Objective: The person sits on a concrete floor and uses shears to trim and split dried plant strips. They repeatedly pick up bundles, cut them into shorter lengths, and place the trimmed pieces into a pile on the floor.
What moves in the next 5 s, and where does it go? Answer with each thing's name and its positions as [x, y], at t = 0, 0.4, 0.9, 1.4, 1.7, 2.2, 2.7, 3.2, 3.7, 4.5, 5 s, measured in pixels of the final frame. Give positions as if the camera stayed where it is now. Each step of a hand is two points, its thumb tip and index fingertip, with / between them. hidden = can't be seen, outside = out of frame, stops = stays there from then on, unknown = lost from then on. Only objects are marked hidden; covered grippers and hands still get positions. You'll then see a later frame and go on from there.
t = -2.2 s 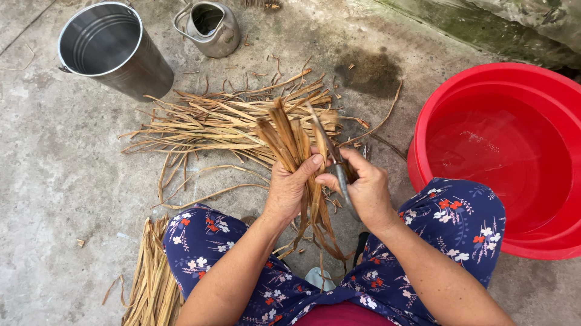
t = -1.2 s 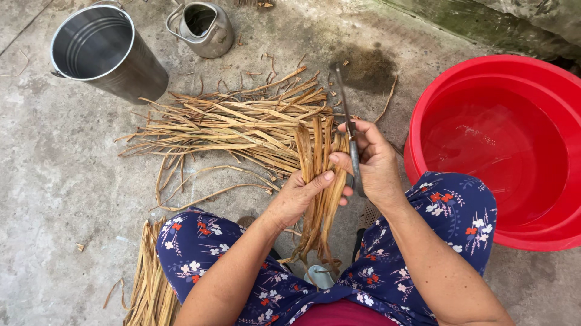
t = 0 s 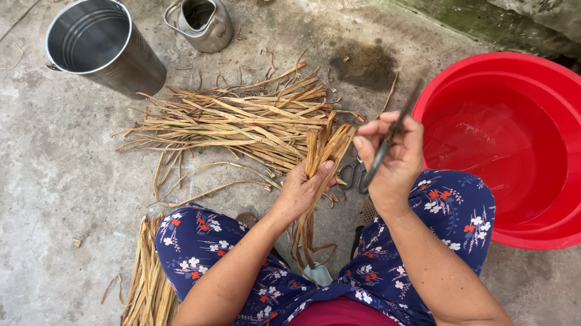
large metal shears: [392, 134] [369, 124] [364, 135] [374, 123] [375, 122] [330, 151] [327, 155] [323, 155] [363, 126] [368, 127] [321, 153]
bundle of dried plant strips: [315, 177] [317, 177] [317, 173] [308, 173] [309, 173] [292, 163] [291, 163] [290, 163] [297, 168] [304, 169] [288, 160]
left hand: [332, 162]/[336, 165] [339, 169]/[339, 139] [339, 165]/[326, 136] [323, 166]/[325, 149] [325, 166]/[327, 157] [301, 147]/[304, 139] [301, 150]/[303, 141] [300, 147]/[299, 141] [310, 154]/[311, 148] [315, 161]/[316, 153] [297, 145]/[298, 136]
right hand: [357, 137]/[383, 118] [342, 144]/[356, 120] [335, 150]/[360, 123] [345, 144]/[356, 118] [346, 143]/[356, 116] [310, 179]/[331, 137] [305, 179]/[324, 139] [300, 182]/[324, 138] [332, 152]/[342, 126] [336, 150]/[347, 124] [300, 180]/[322, 140]

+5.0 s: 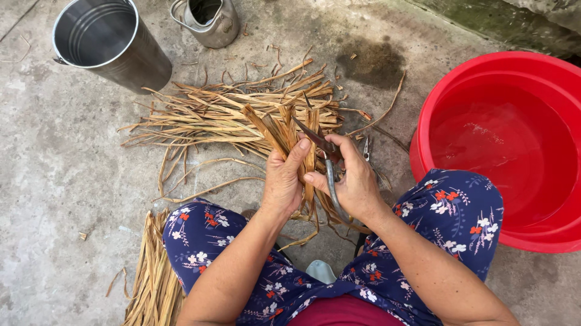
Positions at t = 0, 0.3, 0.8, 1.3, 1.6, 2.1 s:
large metal shears: [328, 152] [324, 154] [326, 154] [376, 137] [377, 130] [383, 124]
bundle of dried plant strips: [294, 158] [293, 158] [294, 159] [308, 164] [321, 164] [315, 169]
left hand: [304, 143]/[304, 135] [305, 142]/[305, 138] [305, 143]/[304, 139] [323, 148]/[322, 139] [337, 161]/[330, 141] [322, 153]/[326, 149]
right hand: [305, 179]/[328, 139] [300, 177]/[323, 141] [309, 173]/[322, 150] [340, 150]/[354, 131] [338, 147]/[353, 125] [343, 147]/[357, 122]

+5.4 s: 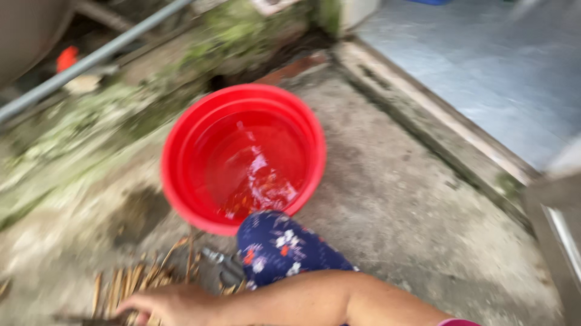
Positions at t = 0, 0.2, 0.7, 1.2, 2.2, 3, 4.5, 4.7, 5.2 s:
large metal shears: [109, 320] outside [176, 314] outside [179, 277] [174, 285] outside outside [183, 210]
right hand: outside/[117, 311] outside/[137, 311] outside/[164, 307] outside/[157, 321] [208, 300]/[165, 275] outside/[158, 293] outside outside [189, 227]/[173, 223]

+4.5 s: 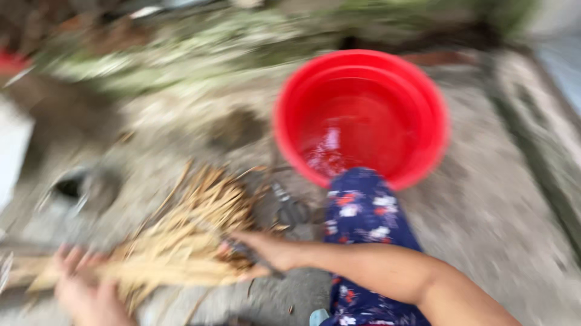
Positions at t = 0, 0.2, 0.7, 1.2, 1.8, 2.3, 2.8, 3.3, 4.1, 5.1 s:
large metal shears: [243, 249] [267, 255] [273, 140] [240, 206] [254, 192] [251, 186] [256, 205] [259, 206] [268, 198] [266, 153]
bundle of dried plant strips: [136, 270] [144, 273] [177, 280] [165, 278] [184, 270] [189, 268] [180, 273] [188, 274] [174, 277] [213, 263]
left hand: [63, 242]/[67, 231] [60, 253]/[75, 236] [85, 283]/[98, 265] [179, 262]/[189, 250] [197, 255]/[207, 262] [197, 257]/[213, 254] [180, 257]/[201, 265] [194, 258]/[210, 268] [174, 262]/[200, 254] [229, 258]/[222, 238]
right hand: [230, 260]/[216, 251] [268, 266]/[255, 262] [271, 156]/[260, 147] [250, 230]/[237, 201] [258, 213]/[242, 192] [256, 207]/[251, 198] [264, 227]/[254, 200] [268, 227]/[257, 202] [273, 220]/[266, 205] [265, 179]/[259, 167]

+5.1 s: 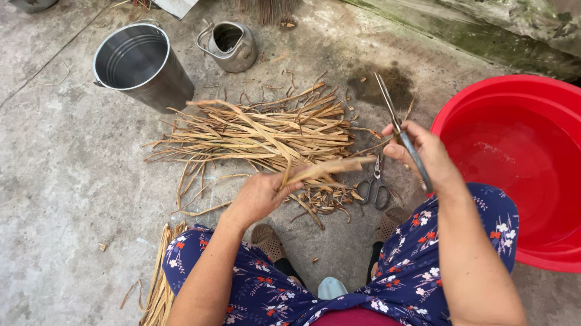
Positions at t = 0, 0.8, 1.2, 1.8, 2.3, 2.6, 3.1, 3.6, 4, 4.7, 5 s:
large metal shears: [400, 131] [371, 163] [369, 145] [368, 130] [411, 94] [416, 123] [412, 115] [415, 119] [424, 137] [426, 144] [425, 134]
bundle of dried plant strips: [286, 181] [323, 259] [256, 171] [344, 142] [103, 229] outside [159, 321] hidden hidden hidden hidden
bundle of dried plant strips: hidden hidden hidden hidden hidden hidden hidden hidden hidden [261, 141] [245, 146]
left hand: [303, 188]/[308, 168] [333, 273]/[345, 260] [273, 164]/[282, 163] [333, 188]/[307, 144] [112, 223]/[124, 212] outside/[87, 309] [150, 272]/[178, 265] [215, 194]/[210, 190] [268, 146]/[268, 121] [271, 141]/[272, 140] [265, 147]/[263, 141]
right hand: [380, 153]/[381, 139] [373, 190]/[359, 169] [346, 177]/[348, 146] [341, 126]/[342, 113] [398, 94]/[392, 96] [412, 103]/[408, 103] [405, 113]/[399, 114] [411, 135]/[401, 133] [417, 154]/[408, 145] [417, 159]/[410, 150] [417, 152]/[407, 140]

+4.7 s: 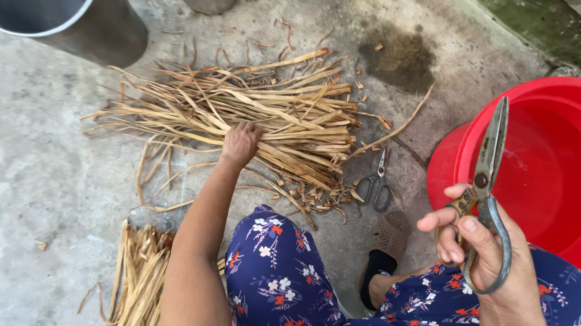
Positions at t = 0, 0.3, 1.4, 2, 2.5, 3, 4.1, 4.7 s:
large metal shears: [479, 195] [480, 181] [398, 200] [399, 196] [357, 228] [376, 215] [397, 224] [381, 225]
bundle of dried plant strips: [250, 129] [230, 141] [369, 201] [372, 217] [334, 227] [328, 222] [313, 234] [317, 233]
left hand: [262, 131]/[263, 129] [256, 144]/[254, 135] [372, 231]/[350, 186] [359, 250]/[345, 176] [337, 209]/[339, 187] [339, 204]/[330, 186] [328, 216]/[324, 201] [330, 212]/[324, 197]
right hand: [468, 216]/[452, 191] [468, 205]/[451, 179] [386, 177]/[354, 159] [357, 216]/[372, 178] [335, 244]/[345, 197] [351, 224]/[358, 197] [376, 259]/[383, 195] [355, 260]/[370, 204]

